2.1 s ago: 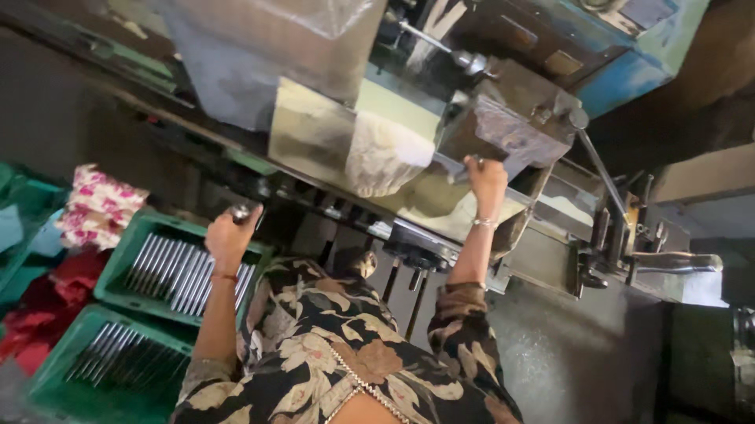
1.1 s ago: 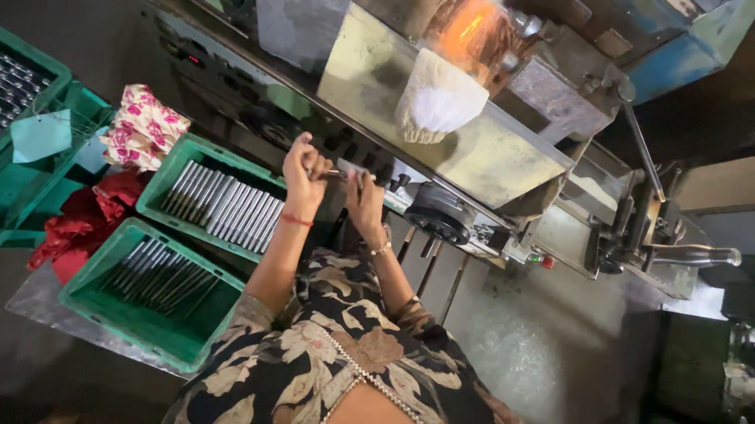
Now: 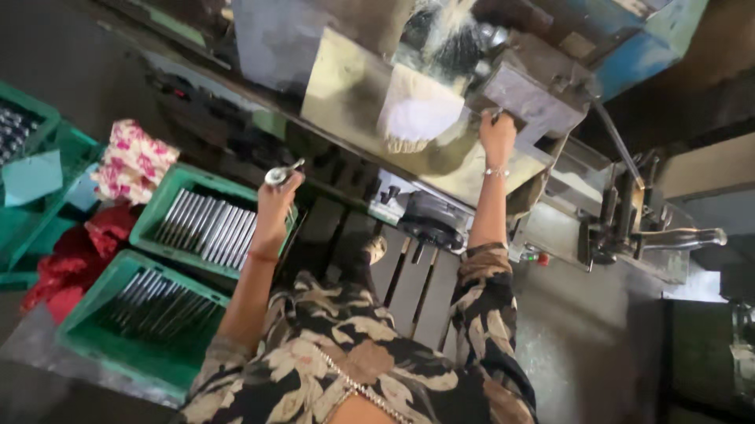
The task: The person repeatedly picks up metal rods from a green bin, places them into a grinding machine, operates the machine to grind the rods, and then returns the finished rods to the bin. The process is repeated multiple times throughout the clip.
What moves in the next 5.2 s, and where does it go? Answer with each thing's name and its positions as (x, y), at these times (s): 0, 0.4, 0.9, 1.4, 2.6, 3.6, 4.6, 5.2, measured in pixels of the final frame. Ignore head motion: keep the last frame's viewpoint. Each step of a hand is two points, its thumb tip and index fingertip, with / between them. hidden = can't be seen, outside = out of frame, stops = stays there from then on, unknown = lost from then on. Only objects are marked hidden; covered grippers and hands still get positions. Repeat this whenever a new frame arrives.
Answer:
steel rod: (275, 179) (294, 179) (286, 208) (251, 195) hidden hidden hidden hidden
steel rod: hidden hidden hidden hidden hidden (189, 308) (349, 215) (328, 237)
metal ring clamp with screw: (282, 174) (299, 178) (293, 205) (259, 189) (369, 217) (357, 229) (361, 211) (355, 206)
small metal wrench: (495, 117) (477, 123) stops
left hand: (297, 176)/(293, 177) (318, 170)/(304, 188) (308, 192)/(286, 207) (265, 184)/(267, 199) (217, 340)/(200, 336) (193, 290)/(189, 292) (368, 219)/(362, 201) (367, 213)/(360, 212)
right hand: (488, 99)/(494, 110) (352, 185)/(343, 191) (322, 188)/(312, 190) (283, 188)/(282, 177) (385, 223)/(383, 218) (369, 234)/(369, 231) (392, 224)/(385, 217) (370, 233)/(381, 231)

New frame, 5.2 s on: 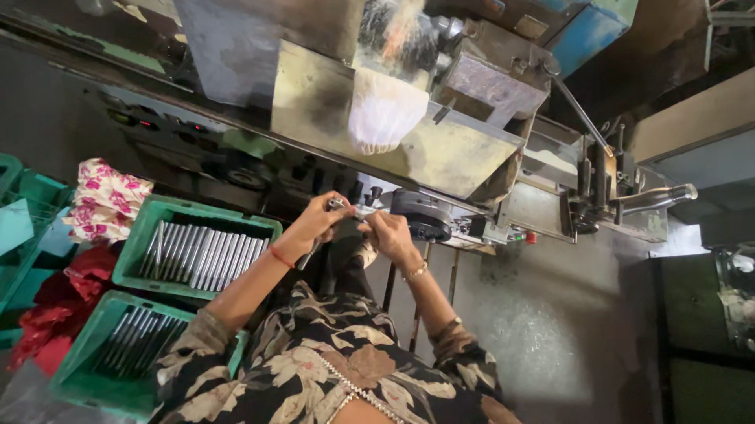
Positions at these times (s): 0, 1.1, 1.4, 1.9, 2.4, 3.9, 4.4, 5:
steel rod: (317, 239) (439, 108) (432, 47) (420, 34) (418, 27) (414, 1) stops
metal ring clamp with screw: (340, 205) (445, 105) (433, 72) (415, 25) outside stops
long steel tailstock lever: (583, 115) (583, 115) (577, 99) (570, 114) (570, 116) (573, 106) (574, 111) (581, 100)
left hand: (352, 210)/(346, 210) (458, 114)/(454, 111) (451, 10)/(441, 15) outside outside outside stops
right hand: (358, 229)/(369, 225) (451, 141)/(456, 129) (584, 87)/(587, 94) (606, 113)/(599, 136) (607, 121)/(599, 141) (607, 117)/(600, 136) (603, 126)/(597, 144) (596, 129)/(614, 127)

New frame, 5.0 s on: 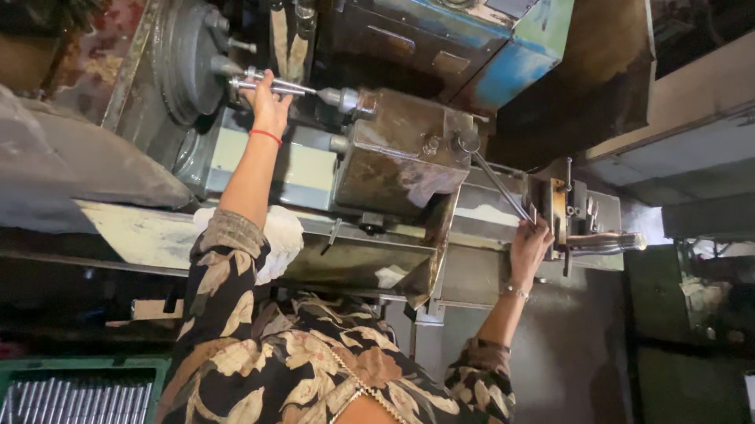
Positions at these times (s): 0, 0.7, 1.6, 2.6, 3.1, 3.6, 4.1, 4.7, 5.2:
steel rod: (268, 87) (203, 205) outside outside outside outside hidden hidden hidden
metal ring clamp with screw: (237, 82) (198, 188) outside outside outside (155, 383) (204, 410) outside outside
long steel tailstock lever: (504, 188) (504, 214) stops
left hand: (271, 57)/(250, 55) (227, 191)/(219, 208) (32, 412)/outside outside outside outside outside outside outside
right hand: (524, 220)/(545, 215) (436, 309)/(427, 313) (75, 401)/(82, 415) outside outside (186, 395)/(185, 385) (224, 422)/(228, 408) outside outside

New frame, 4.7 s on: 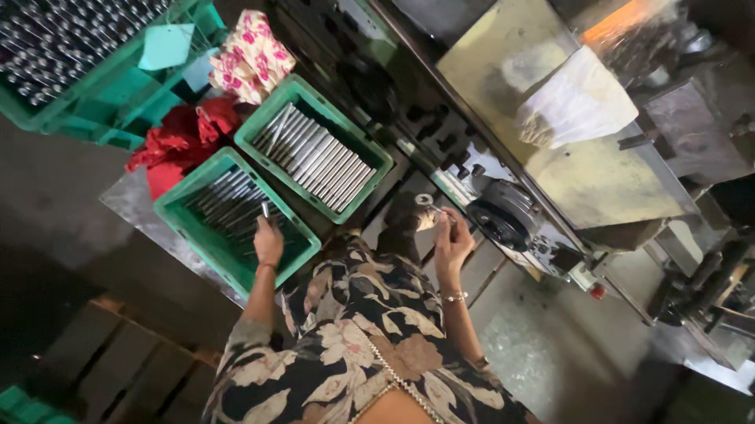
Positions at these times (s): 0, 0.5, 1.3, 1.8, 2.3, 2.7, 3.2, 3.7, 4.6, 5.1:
steel rod: (267, 220) (385, 177) (407, 191) (417, 184) (446, 201) (441, 184) (434, 199) (354, 213) (595, 113) (653, 35)
metal ring clamp with screw: (427, 201) (399, 167) (411, 185) (422, 180) (450, 198) (451, 190) (441, 200) hidden hidden hidden
left hand: (276, 211)/(270, 205) (390, 182)/(387, 158) (431, 203)/(421, 192) (448, 193)/(438, 188) (473, 213)/(462, 204) (458, 196)/(448, 193) (459, 210)/(448, 208) (357, 169)/(356, 173) (635, 67)/(634, 64) outside
right hand: (443, 216)/(443, 210) (423, 180)/(419, 171) (447, 188)/(429, 205) (444, 197)/(447, 193) (475, 224)/(473, 214) (459, 247)/(451, 249) (457, 245)/(446, 249) (450, 234)/(456, 243) (745, 212)/(723, 226) outside

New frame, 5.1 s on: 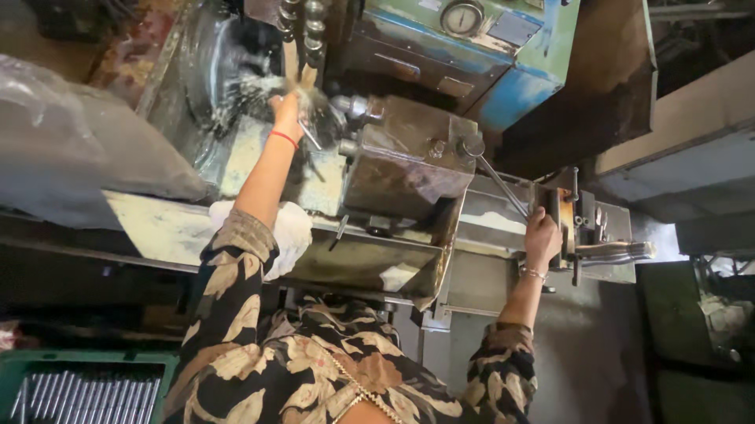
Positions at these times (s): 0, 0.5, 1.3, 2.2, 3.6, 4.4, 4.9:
steel rod: hidden hidden (294, 100) (300, 98) (280, 101) (128, 306) (58, 374)
steel rod: (302, 126) (302, 129) (307, 121) (310, 97) (296, 88) (266, 95) hidden
metal ring clamp with screw: hidden hidden (270, 88) (274, 80) (251, 87) (133, 300) (62, 369)
metal ring clamp with screw: hidden hidden hidden (288, 80) (267, 79) (236, 90) hidden
left hand: (303, 78)/(289, 80) (299, 80)/(290, 82) (300, 84)/(290, 78) (310, 79)/(290, 69) (278, 61)/(262, 65) (154, 291)/(142, 304) (78, 344)/(76, 376)
right hand: (541, 203)/(537, 219) (544, 204)/(540, 220) (541, 208)/(539, 222) (550, 199)/(545, 212) (525, 267)/(536, 264) (383, 304)/(385, 303) (113, 345)/(114, 362)

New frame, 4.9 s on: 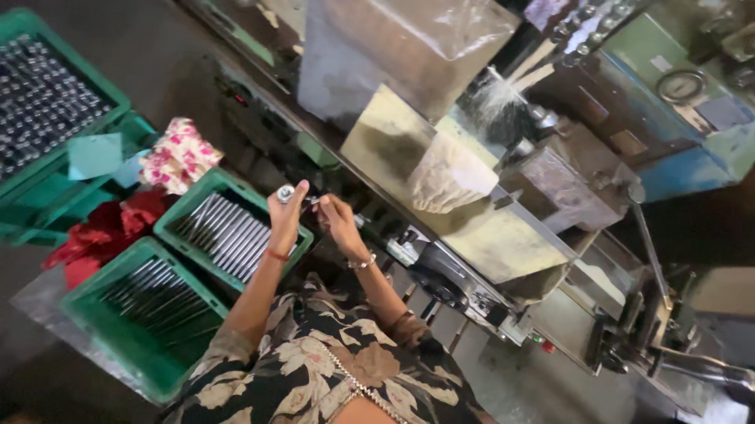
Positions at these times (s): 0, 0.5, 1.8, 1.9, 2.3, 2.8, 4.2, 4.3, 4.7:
steel rod: (284, 197) (250, 226) (221, 234) (219, 233) hidden hidden hidden hidden hidden
metal ring clamp with screw: (290, 194) (255, 223) (342, 251) (350, 261) (357, 277) (348, 280) (310, 250) (307, 241) (304, 249)
left hand: (305, 185)/(292, 205) (274, 207)/(262, 223) (230, 231)/(232, 221) (222, 235)/(225, 227) (200, 328)/(195, 320) (193, 322)/(194, 321) (316, 264)/(308, 250) (316, 251)/(308, 244) (316, 258)/(310, 253)
right hand: (327, 197)/(318, 210) (293, 211)/(283, 213) (358, 263)/(359, 258) (366, 272)/(366, 268) (371, 285)/(373, 282) (360, 293)/(363, 288) (347, 251)/(338, 268) (341, 252)/(336, 263) (323, 265)/(335, 258)

